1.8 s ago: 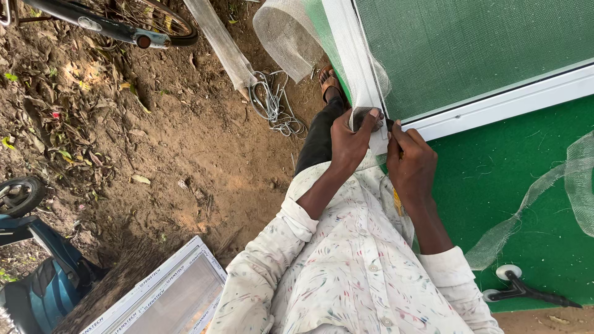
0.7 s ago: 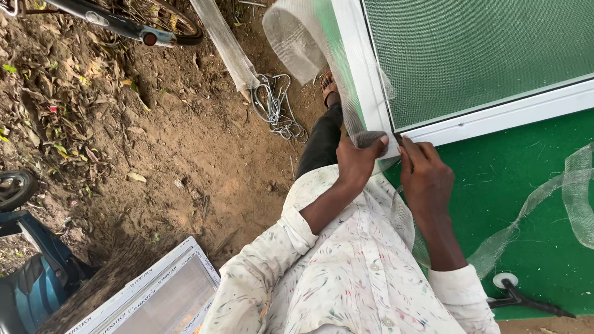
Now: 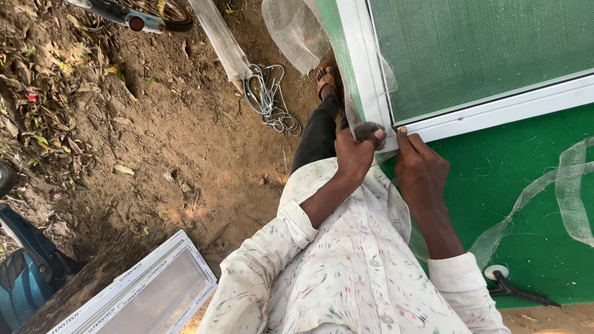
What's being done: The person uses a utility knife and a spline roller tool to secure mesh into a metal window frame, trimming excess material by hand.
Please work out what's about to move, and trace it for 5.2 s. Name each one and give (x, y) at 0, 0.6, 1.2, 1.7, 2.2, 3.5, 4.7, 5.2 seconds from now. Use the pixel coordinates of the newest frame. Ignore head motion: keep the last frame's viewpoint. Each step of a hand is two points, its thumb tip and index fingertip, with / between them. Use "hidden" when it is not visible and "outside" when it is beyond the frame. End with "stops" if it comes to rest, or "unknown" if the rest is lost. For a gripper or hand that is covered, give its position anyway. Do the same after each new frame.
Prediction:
yellow utility knife: (423, 160) (444, 182) (498, 136) (490, 132) (486, 124) (481, 134) (483, 124) (432, 160)
long strip of mesh: (369, 135) (372, 136) (383, 137) (389, 139) (390, 139) (385, 140) (321, 133) (371, 131)
left hand: (381, 133)/(378, 131) (378, 134)/(381, 137) (398, 135)/(386, 141) (403, 131)/(396, 143) (399, 134)/(391, 146) (396, 137)/(388, 142) (322, 136)/(322, 131) (297, 133)/(282, 120)
right hand: (402, 150)/(399, 128) (427, 139)/(430, 135) (422, 121)/(426, 119) (419, 125)/(415, 120) (417, 124)/(408, 117) (419, 127)/(405, 121) (457, 109)/(459, 99) (425, 115)/(431, 113)

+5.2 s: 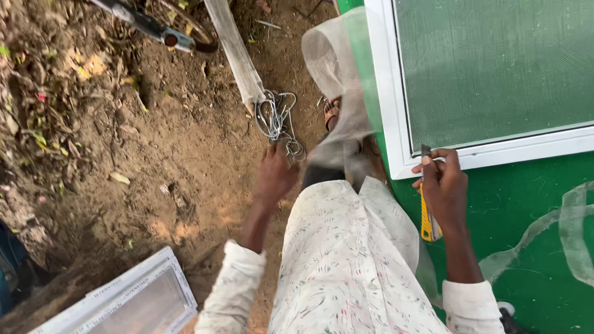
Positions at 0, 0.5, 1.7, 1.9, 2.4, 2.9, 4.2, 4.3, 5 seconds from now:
yellow utility knife: (427, 199) (428, 197) (408, 198) (407, 199) (409, 202) (408, 208) (401, 196) (401, 197) (409, 191)
left hand: (306, 157)/(293, 143) (398, 135)/(413, 123) (396, 140)/(416, 128) (398, 136)/(416, 128) (399, 135)/(416, 128) (396, 133)/(414, 128) (395, 129)/(406, 126) (397, 128)/(407, 126) (394, 122)/(401, 117)
right hand: (425, 158)/(429, 157) (428, 156)/(434, 153) (416, 151)/(424, 149) (416, 150)/(423, 147) (415, 152)/(421, 150) (413, 155)/(418, 151) (410, 148)/(413, 149) (410, 148)/(413, 149) (418, 151)/(419, 151)

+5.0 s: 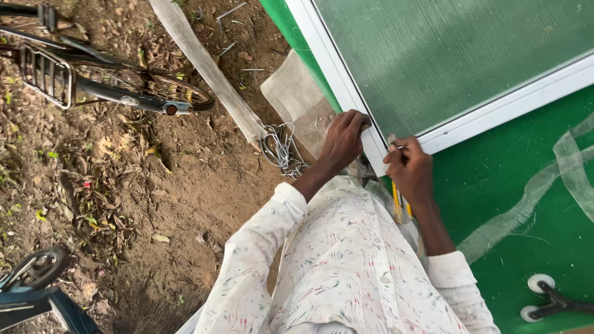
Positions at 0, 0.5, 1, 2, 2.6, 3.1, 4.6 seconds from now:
yellow utility knife: (396, 187) (392, 185) (392, 186) (386, 181) (385, 183) (385, 176) (375, 170)
left hand: (362, 126)/(366, 120) (370, 129)/(373, 123) (367, 127)/(367, 119) (367, 129)/(368, 117) (360, 122)/(361, 111) (355, 123)/(354, 113) (340, 121)/(343, 107)
right hand: (391, 147)/(393, 147) (385, 138)/(388, 129) (386, 137)/(386, 128) (378, 131)/(378, 121) (375, 127)/(373, 124) (371, 126)/(371, 119) (362, 120)/(360, 109)

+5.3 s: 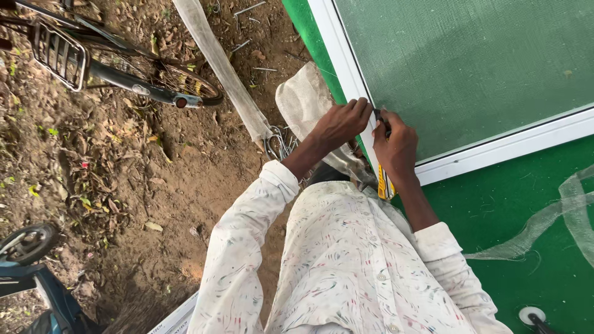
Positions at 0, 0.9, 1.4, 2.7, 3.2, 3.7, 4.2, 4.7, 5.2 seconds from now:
yellow utility knife: (382, 171) (382, 170) (380, 165) (384, 168) (386, 168) (409, 175) (477, 188) (541, 206) outside
long strip of mesh: (351, 167) (351, 167) (351, 167) (351, 167) (351, 167) (351, 167) (351, 167) (409, 186) (417, 190)
left hand: (359, 116)/(360, 109) (343, 98)/(348, 77) (348, 111)/(363, 93) (367, 108)/(367, 103) (351, 96)/(354, 91) (289, 137)/(288, 141) (326, 100)/(311, 72) (394, 149)/(390, 142) (390, 180)/(381, 153)
right hand: (378, 122)/(379, 112) (382, 123)/(382, 112) (382, 124)/(382, 114) (380, 114)/(378, 110) (378, 122)/(375, 116) (414, 141)/(424, 127) (501, 150)/(499, 142) (579, 161)/(575, 155) outside

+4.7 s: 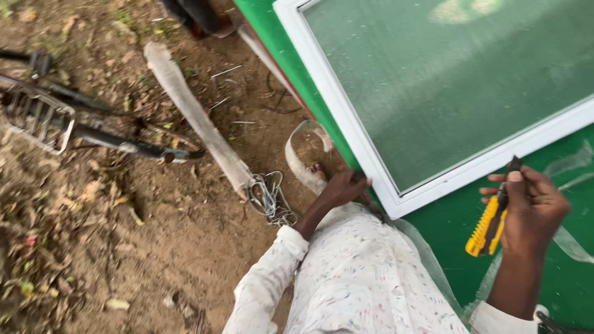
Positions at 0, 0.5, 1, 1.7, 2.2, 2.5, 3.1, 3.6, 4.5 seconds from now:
yellow utility knife: (495, 212) (554, 254) (560, 245) (581, 306) outside (579, 330) outside (510, 323) (507, 298)
long strip of mesh: (382, 219) (387, 226) (386, 222) (440, 293) (405, 249) (392, 179) (389, 203) (353, 235) (335, 235)
left hand: (370, 183)/(363, 180) (364, 216)/(353, 193) (364, 234)/(360, 225) (382, 261)/(380, 256) (331, 242)/(334, 238) (268, 244)/(267, 235) (216, 297)/(211, 290) outside/(218, 331) outside
right hand: (512, 173)/(507, 171) (582, 220)/(582, 218) (589, 208)/(583, 203) unknown

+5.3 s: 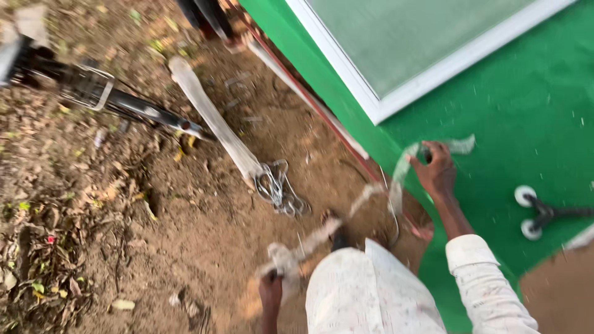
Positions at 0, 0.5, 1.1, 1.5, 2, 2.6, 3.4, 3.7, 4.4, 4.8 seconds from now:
yellow utility knife: (425, 156) (460, 180) (420, 226) (397, 253) (421, 297) outside hidden hidden (420, 274) (390, 233)
long strip of mesh: (364, 197) (354, 198) (335, 222) (358, 217) (391, 246) outside outside stops
left hand: (281, 269)/(280, 267) (285, 271)/(287, 267) (300, 250)/(294, 245) (356, 228)/(353, 223) (387, 241)/(386, 237) (281, 243)/(277, 248) (302, 200)/(303, 204) (307, 214)/(307, 218) (311, 226)/(311, 229) (312, 223)/(311, 229)
right hand: (411, 159)/(425, 146) (418, 157)/(418, 149) (377, 229)/(380, 227) (373, 224)/(374, 223) (411, 249)/(415, 249) outside outside outside (442, 250)/(447, 251) (401, 214)/(388, 218)

